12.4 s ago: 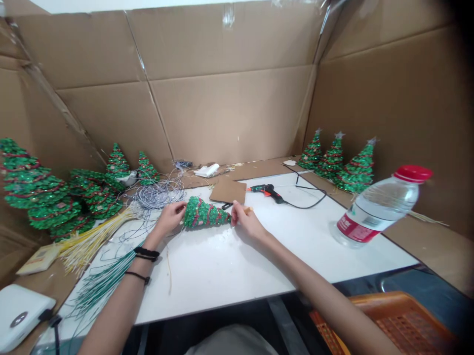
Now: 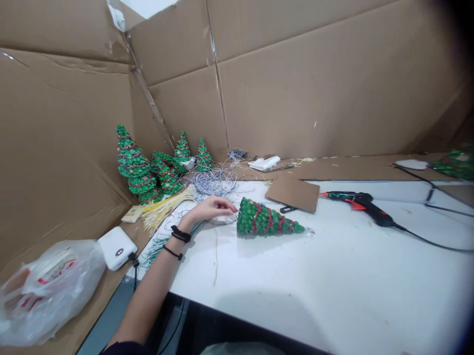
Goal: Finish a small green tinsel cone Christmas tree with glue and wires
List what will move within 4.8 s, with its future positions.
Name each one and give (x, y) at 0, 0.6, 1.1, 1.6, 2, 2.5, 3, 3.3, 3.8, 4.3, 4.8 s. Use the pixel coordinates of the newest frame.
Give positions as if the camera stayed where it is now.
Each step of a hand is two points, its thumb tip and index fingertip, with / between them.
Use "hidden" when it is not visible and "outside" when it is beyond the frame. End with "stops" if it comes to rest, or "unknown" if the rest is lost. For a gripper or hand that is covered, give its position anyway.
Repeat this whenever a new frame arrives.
wooden-handled craft tool: hidden hidden hidden hidden hidden outside hidden (471, 59) hidden (411, 95) (412, 106)
thin green wire: hidden hidden hidden hidden (276, 123) (311, 119) (316, 138) (280, 181) (273, 191) (286, 212) (286, 218)
left hand: (233, 213)/(234, 212) (225, 198)/(228, 199) (239, 201)/(243, 202) (245, 174)/(245, 178) (251, 135)/(254, 147) (268, 131)/(271, 145) (294, 166)/(281, 185) (297, 148)/(308, 159) (299, 144)/(298, 170) (306, 144)/(309, 177) (302, 137)/(315, 157)

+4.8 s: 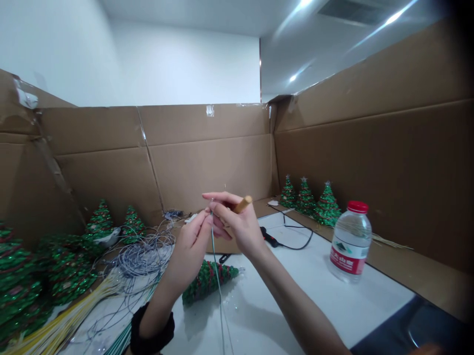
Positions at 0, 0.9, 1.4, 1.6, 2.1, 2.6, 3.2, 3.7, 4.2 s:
wooden-handled craft tool: (243, 204) (291, 181) (198, 247) (203, 238) (217, 224) (222, 222) (225, 231) (228, 225) (230, 225)
thin green wire: (217, 271) (228, 193) (265, 244) (285, 272) (272, 258) (194, 217) (193, 221) (198, 218) (202, 220)
left hand: (214, 215)/(224, 224) (175, 217)/(178, 229) (196, 224)/(197, 237) (198, 226)/(199, 236) (191, 216)/(193, 234) (191, 212)/(192, 230) (183, 208)/(186, 244) (194, 212)/(191, 228) (198, 214)/(197, 227)
right hand: (211, 203)/(203, 199) (275, 170)/(284, 153) (203, 229)/(182, 217) (201, 226)/(195, 227) (201, 217)/(205, 228) (195, 218)/(198, 226) (197, 220)/(201, 231) (199, 219)/(204, 226) (203, 219)/(205, 225)

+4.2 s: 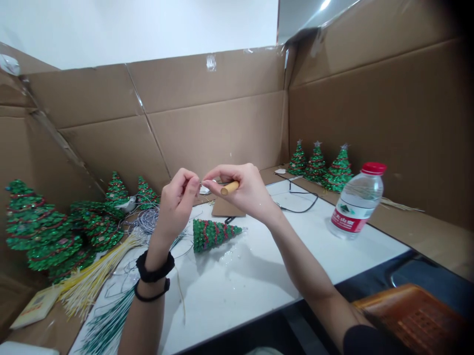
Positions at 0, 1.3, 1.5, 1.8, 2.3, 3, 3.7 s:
wooden-handled craft tool: (230, 187) (243, 222) (243, 223) (243, 225) stops
thin green wire: (201, 183) hidden hidden hidden (186, 234) stops
left hand: (198, 178)/(198, 190) (189, 222)/(191, 234) (191, 223)/(192, 236) (191, 224)/(192, 237) (177, 220)/(186, 227) (193, 232)/(190, 237) (180, 227)/(176, 238)
right hand: (202, 181)/(206, 188) (242, 225)/(239, 227) (242, 226)/(238, 228) stops

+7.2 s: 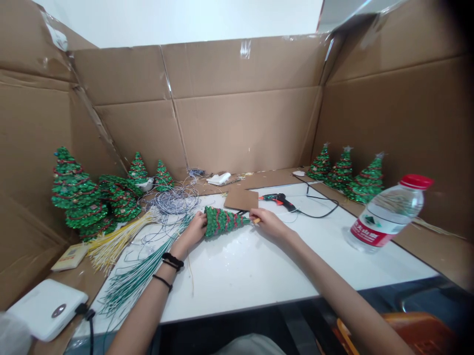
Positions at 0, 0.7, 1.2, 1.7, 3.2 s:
wooden-handled craft tool: (256, 220) (254, 224) (258, 219) (258, 216) (270, 214)
right hand: (259, 220)/(254, 221) (252, 219)/(248, 223) (255, 219)/(255, 224) (255, 217)/(259, 226) (262, 214)/(258, 211)

